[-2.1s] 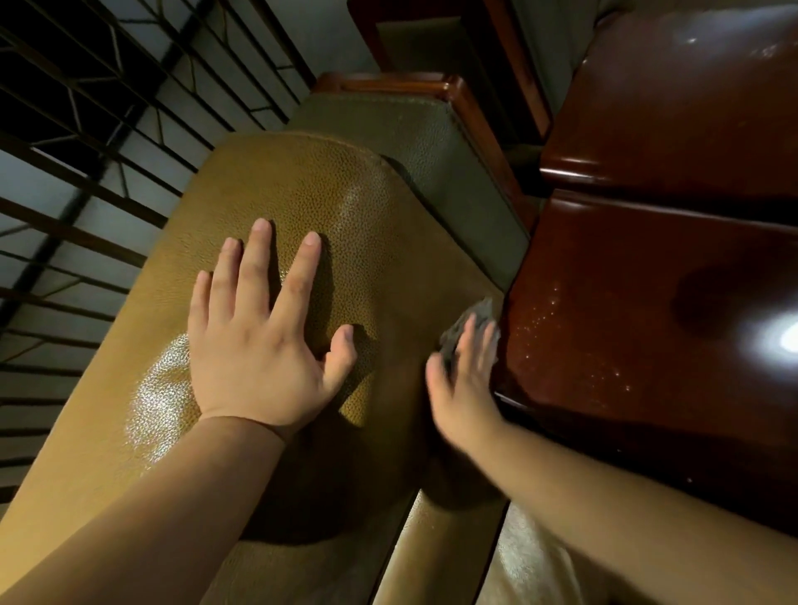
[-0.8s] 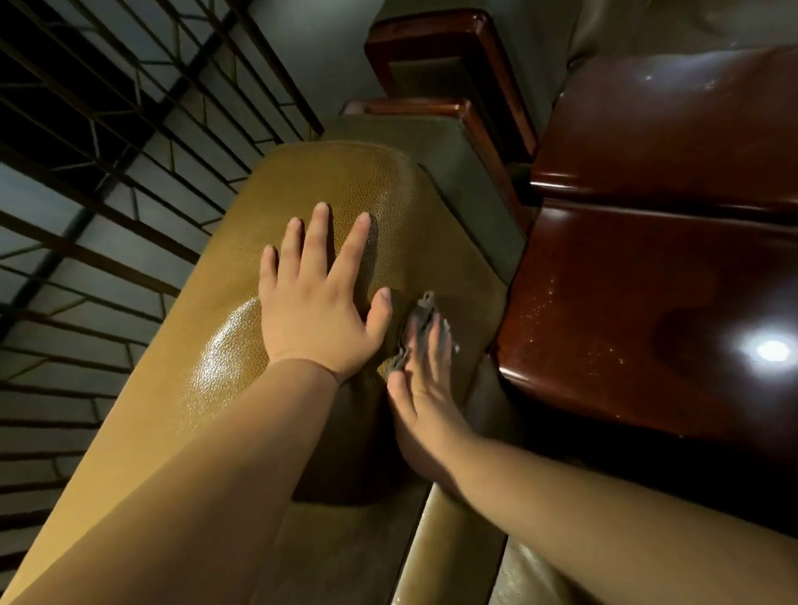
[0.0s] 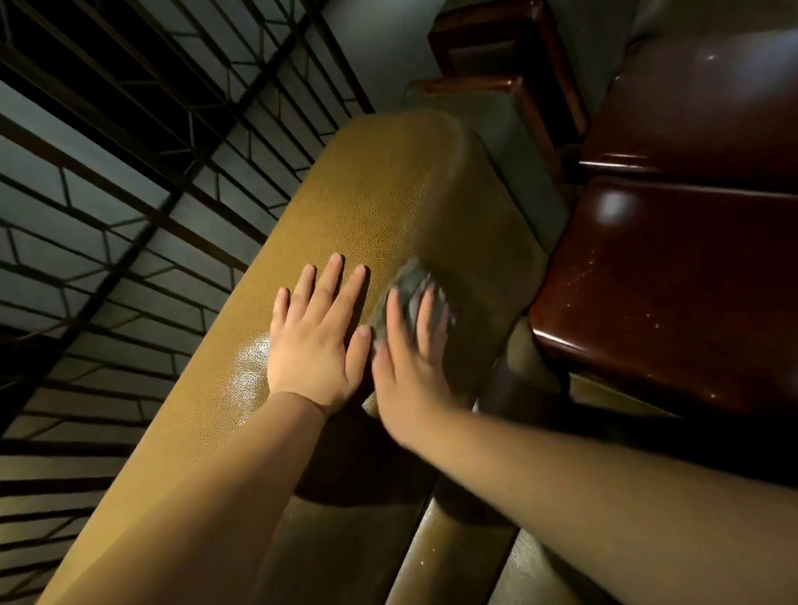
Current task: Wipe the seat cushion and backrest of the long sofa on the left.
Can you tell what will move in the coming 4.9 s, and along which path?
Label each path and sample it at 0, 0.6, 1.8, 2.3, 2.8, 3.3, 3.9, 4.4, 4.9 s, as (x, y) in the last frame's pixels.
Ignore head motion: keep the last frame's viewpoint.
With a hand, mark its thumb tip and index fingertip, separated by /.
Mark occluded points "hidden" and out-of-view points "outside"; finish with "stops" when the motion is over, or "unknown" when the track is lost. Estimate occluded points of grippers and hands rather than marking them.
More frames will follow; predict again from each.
gray cleaning cloth: (411, 299) (440, 335) (464, 360) (424, 391) (383, 439) (376, 398) (393, 339) (375, 369) (363, 367)
left hand: (366, 326)/(357, 272) (371, 328)/(355, 266) (377, 336)/(357, 272) (378, 335)/(358, 272) (368, 328)/(351, 271) (351, 304)/(356, 258) (282, 446)/(267, 388) (293, 440)/(261, 384) (295, 442)/(265, 386)
right hand: (374, 342)/(392, 291) (413, 354)/(447, 317) (418, 385)/(460, 341) (386, 434)/(422, 374) (351, 484)/(374, 420) (341, 451)/(347, 401) (377, 361)/(385, 341) (353, 400)/(368, 343) (351, 387)/(362, 338)

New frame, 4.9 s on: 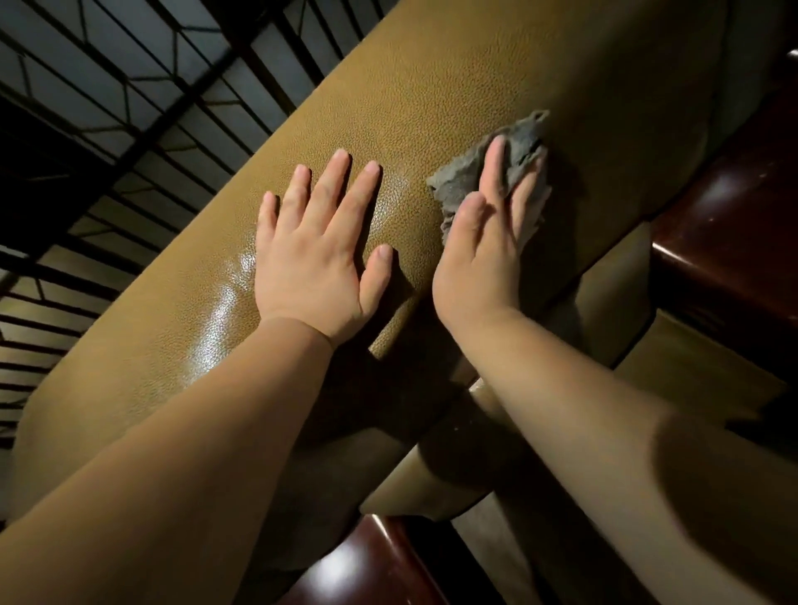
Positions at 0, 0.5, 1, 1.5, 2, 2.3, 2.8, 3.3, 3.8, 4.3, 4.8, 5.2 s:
gray cleaning cloth: (491, 175) (504, 195) (488, 253) (476, 319) (454, 369) (539, 283) (415, 316) (302, 383) (349, 439) (344, 486) (237, 526) (173, 538)
left hand: (383, 242)/(364, 165) (379, 242)/(366, 160) (386, 244)/(361, 162) (387, 246)/(364, 162) (388, 247)/(366, 165) (389, 239)/(368, 160) (225, 427)/(215, 353) (222, 436)/(202, 357) (230, 431)/(202, 362) (229, 427)/(199, 362) (200, 432)/(184, 367) (97, 497)/(92, 435)
right hand: (476, 189)/(496, 143) (472, 230)/(532, 172) (455, 269)/(496, 236) (441, 342)/(474, 307) (420, 387)/(462, 356) (503, 285)/(556, 267) (377, 330)/(428, 291) (266, 414)/(295, 360) (297, 463)/(349, 419) (294, 510)/(353, 463) (182, 575)/(218, 509) (108, 589)/(125, 539)

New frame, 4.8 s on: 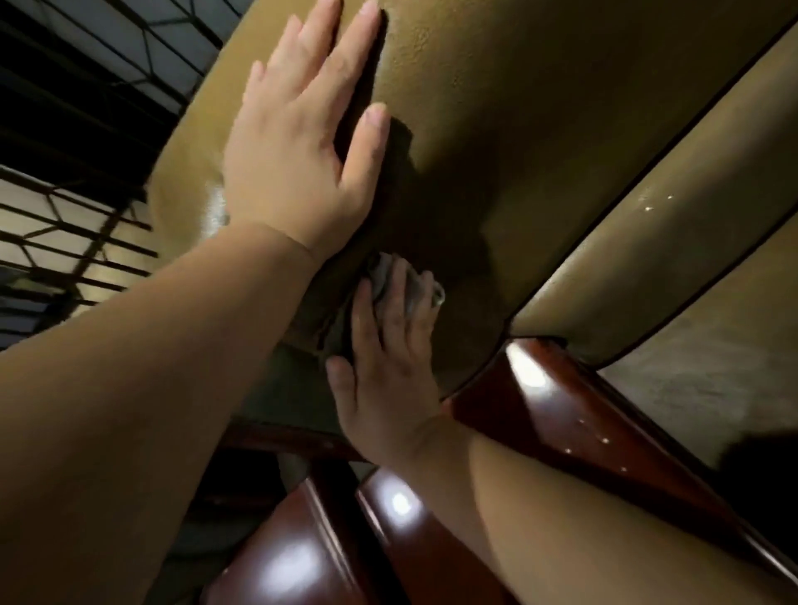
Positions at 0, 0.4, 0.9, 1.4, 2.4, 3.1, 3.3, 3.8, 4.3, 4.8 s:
gray cleaning cloth: (389, 297) (323, 295) (392, 396) (511, 317) (693, 155) outside outside outside outside outside
left hand: (364, 111)/(341, 9) (242, 204)/(227, 127) (267, 236)/(215, 145) (284, 255)/(210, 178) (563, 300)/(569, 232) (697, 238)/(724, 145) (697, 240)/(727, 162) (691, 243)/(732, 159) (688, 244)/(728, 161) (700, 240)/(736, 158)
right hand: (333, 348)/(366, 276) (255, 351)/(272, 283) (353, 411)/(406, 369) (467, 349)/(511, 292) (661, 200)/(678, 128) (791, 65)/outside outside outside outside outside

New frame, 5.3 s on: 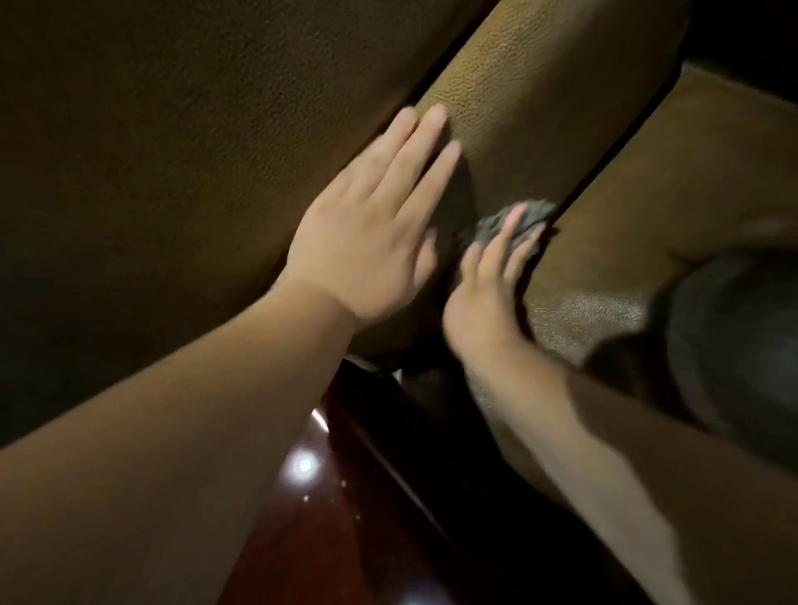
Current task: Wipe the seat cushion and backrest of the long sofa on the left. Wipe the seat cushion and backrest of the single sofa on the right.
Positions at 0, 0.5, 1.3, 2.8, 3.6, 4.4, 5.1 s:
gray cleaning cloth: (511, 225) (440, 273) (470, 229) hidden hidden hidden hidden
left hand: (422, 226)/(436, 136) (313, 356)/(318, 284) (305, 359)/(313, 286) unknown
right hand: (470, 246)/(513, 208) (429, 278)/(433, 259) (432, 227)/(479, 208) unknown

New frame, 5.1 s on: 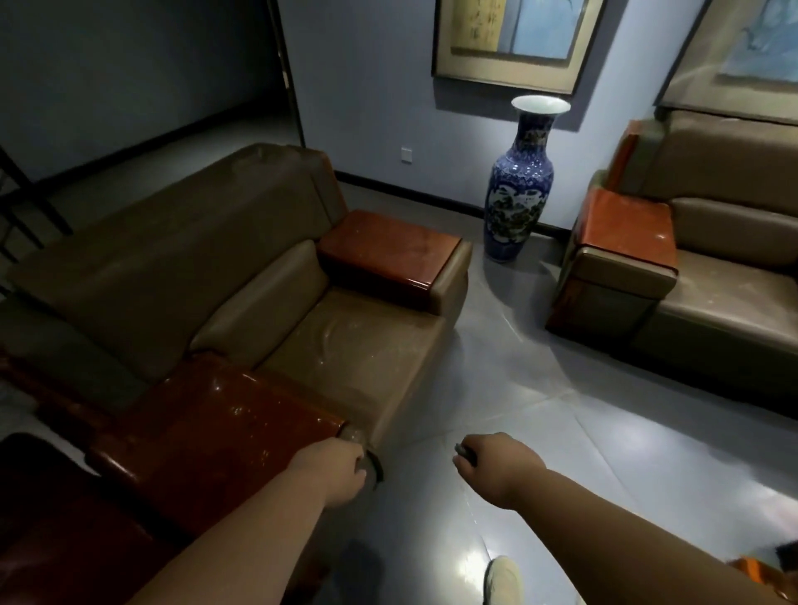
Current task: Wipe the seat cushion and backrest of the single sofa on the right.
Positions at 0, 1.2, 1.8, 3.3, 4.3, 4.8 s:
gray cleaning cloth: (465, 452) (375, 316) (351, 359) (324, 386) (310, 377) (311, 371)
left hand: (364, 471)/(362, 461) (326, 361)/(323, 365) (326, 389)/(311, 386) (327, 407)/(313, 401) (325, 406)/(303, 396) (325, 407)/(297, 399)
right hand: (454, 454)/(465, 462) (367, 319)/(377, 325) (343, 360)/(347, 361) (332, 405)/(317, 397) (313, 393)/(299, 384) (310, 386)/(301, 375)

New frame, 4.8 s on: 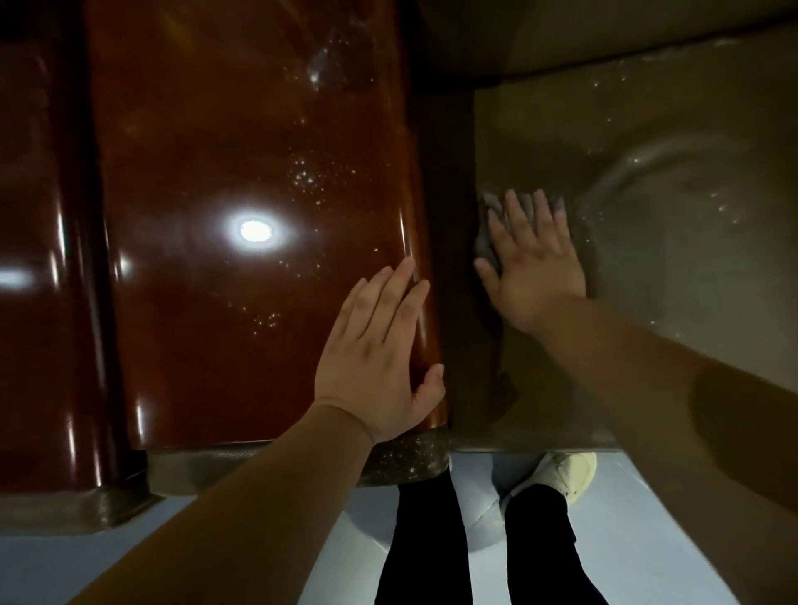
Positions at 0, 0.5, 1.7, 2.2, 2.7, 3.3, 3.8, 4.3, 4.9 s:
gray cleaning cloth: (517, 225) (521, 193) (468, 210) (456, 152) (506, 102) (517, 141) (499, 220) (499, 281) (567, 228)
left hand: (436, 361)/(414, 280) (436, 362)/(418, 282) (433, 147)/(400, 91) (439, 154)/(405, 102) (434, 158)/(403, 108) (427, 162)/(413, 140) (427, 159)/(413, 139) (430, 153)/(416, 138) (431, 163)/(417, 114)
right hand: (481, 254)/(496, 205) (476, 223)/(495, 173) (468, 224)/(459, 173) (456, 158)/(452, 128) (481, 116)/(486, 91) (480, 168)/(489, 127) (477, 266)/(474, 218) (499, 325)/(479, 278) (559, 264)/(547, 211)

